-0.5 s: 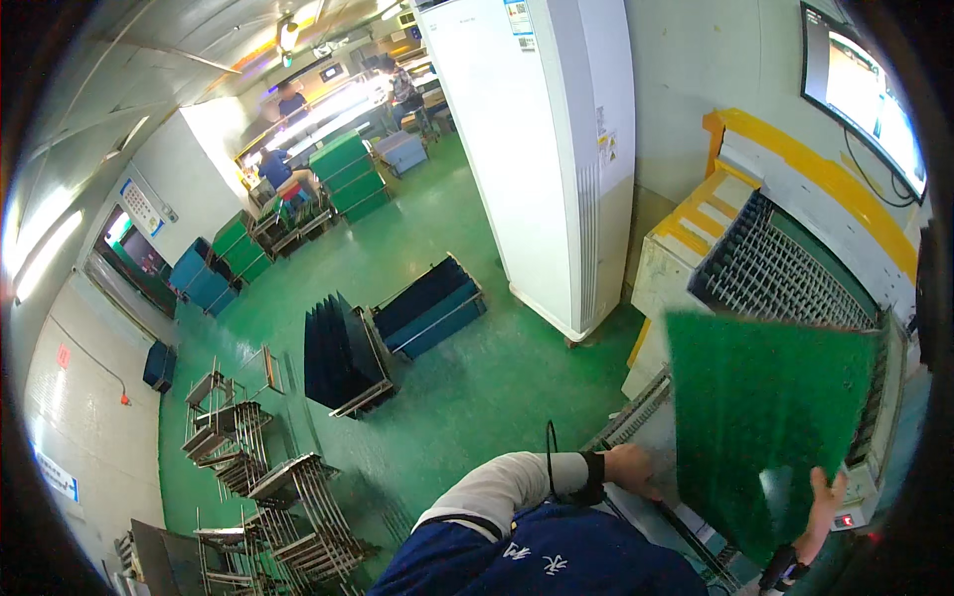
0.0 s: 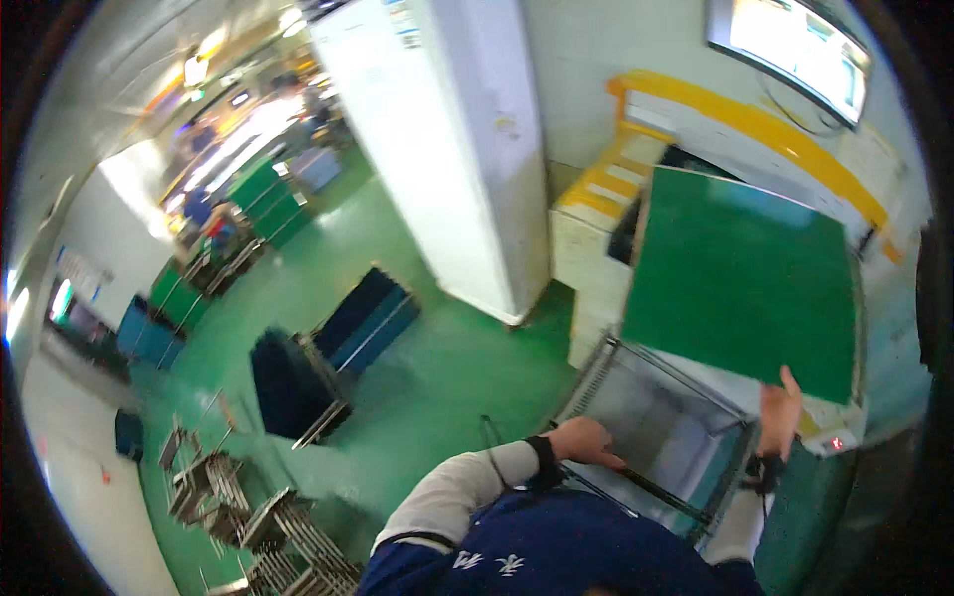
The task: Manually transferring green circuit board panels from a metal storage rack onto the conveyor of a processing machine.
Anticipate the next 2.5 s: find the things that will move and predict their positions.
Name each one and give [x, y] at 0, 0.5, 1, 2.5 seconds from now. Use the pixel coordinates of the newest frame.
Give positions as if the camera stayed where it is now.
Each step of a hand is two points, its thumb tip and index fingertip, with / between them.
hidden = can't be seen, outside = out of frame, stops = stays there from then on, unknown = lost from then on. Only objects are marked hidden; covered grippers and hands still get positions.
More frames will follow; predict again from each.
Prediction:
green circuit board panel: [742, 283] [738, 284] [737, 262] [749, 247]
right hand: [775, 377]/[779, 366] [760, 345]/[759, 343] [755, 315]/[749, 316] [735, 304]/[744, 288]

